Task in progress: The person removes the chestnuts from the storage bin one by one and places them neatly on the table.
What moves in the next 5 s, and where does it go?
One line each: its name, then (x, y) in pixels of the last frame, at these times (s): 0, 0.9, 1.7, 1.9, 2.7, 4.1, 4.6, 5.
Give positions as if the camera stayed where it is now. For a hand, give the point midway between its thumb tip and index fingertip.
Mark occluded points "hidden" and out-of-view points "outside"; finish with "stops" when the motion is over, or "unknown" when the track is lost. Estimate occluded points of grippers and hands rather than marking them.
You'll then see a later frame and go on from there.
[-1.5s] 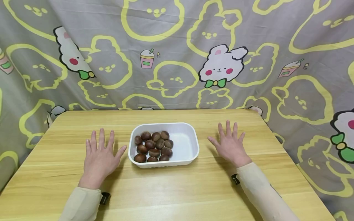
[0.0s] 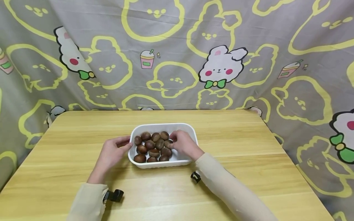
brown chestnut: (168, 144) (169, 144) (196, 125) (206, 125) (211, 137) hidden (212, 137) (212, 137)
right hand: (168, 143) (169, 144) (197, 125) (207, 125) (212, 135) (198, 127) (172, 146) (166, 152)

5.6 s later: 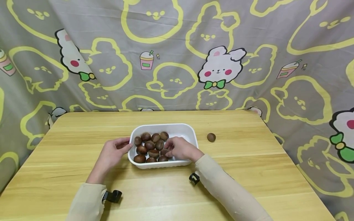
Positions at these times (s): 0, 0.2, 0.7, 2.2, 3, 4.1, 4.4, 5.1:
brown chestnut: (165, 152) (165, 153) (167, 150) (217, 130) (224, 137) stops
right hand: (165, 154) (165, 154) (167, 150) (218, 129) (225, 135) (216, 122) (195, 130) (168, 153)

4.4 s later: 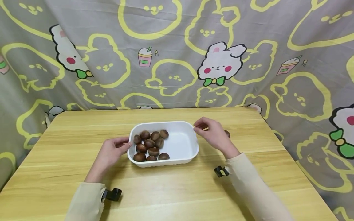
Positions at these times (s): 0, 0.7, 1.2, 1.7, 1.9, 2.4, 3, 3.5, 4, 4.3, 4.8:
brown chestnut: (164, 157) (164, 157) (163, 156) (163, 156) (163, 156) (169, 150) (182, 135) (193, 126) (210, 124) (223, 124) (235, 131)
right hand: (195, 128) (168, 151) (164, 156) (163, 158) (163, 158) (168, 151) (181, 136) (193, 127) (211, 123) (224, 124) (237, 130)

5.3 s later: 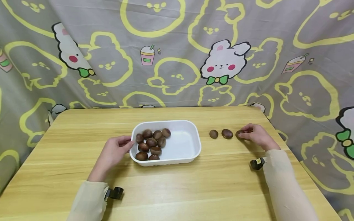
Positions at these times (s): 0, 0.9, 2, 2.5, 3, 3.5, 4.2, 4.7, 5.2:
brown chestnut: (166, 133) (166, 133) (166, 133) (167, 133) (169, 135) (169, 134) (184, 125) (205, 117) (225, 119)
right hand: (241, 133) (237, 116) (169, 130) (165, 133) (166, 135) (166, 134) (183, 125) (206, 117) (226, 118)

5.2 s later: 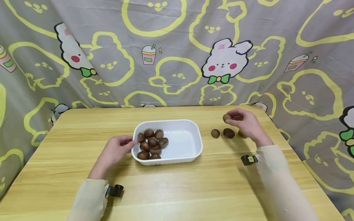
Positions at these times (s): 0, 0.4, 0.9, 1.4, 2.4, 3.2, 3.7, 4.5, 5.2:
brown chestnut: (227, 118) (244, 122) (257, 131) (255, 133) hidden (254, 133) stops
brown chestnut: (163, 142) (163, 142) (163, 142) (163, 142) (163, 142) (163, 142) (164, 142) (164, 143) (175, 135)
right hand: (227, 117) (245, 120) (258, 130) (257, 131) (228, 117) (169, 138) (162, 142) (162, 144) (173, 135)

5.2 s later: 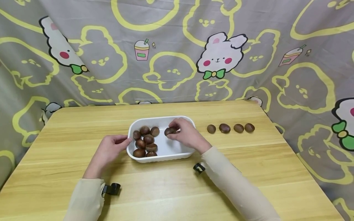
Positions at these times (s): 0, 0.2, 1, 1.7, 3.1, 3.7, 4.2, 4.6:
brown chestnut: (170, 132) (181, 126) (233, 114) (265, 129) stops
right hand: (169, 133) (180, 126) (233, 112) (267, 126) (260, 116) (190, 128) (162, 143) (154, 145)

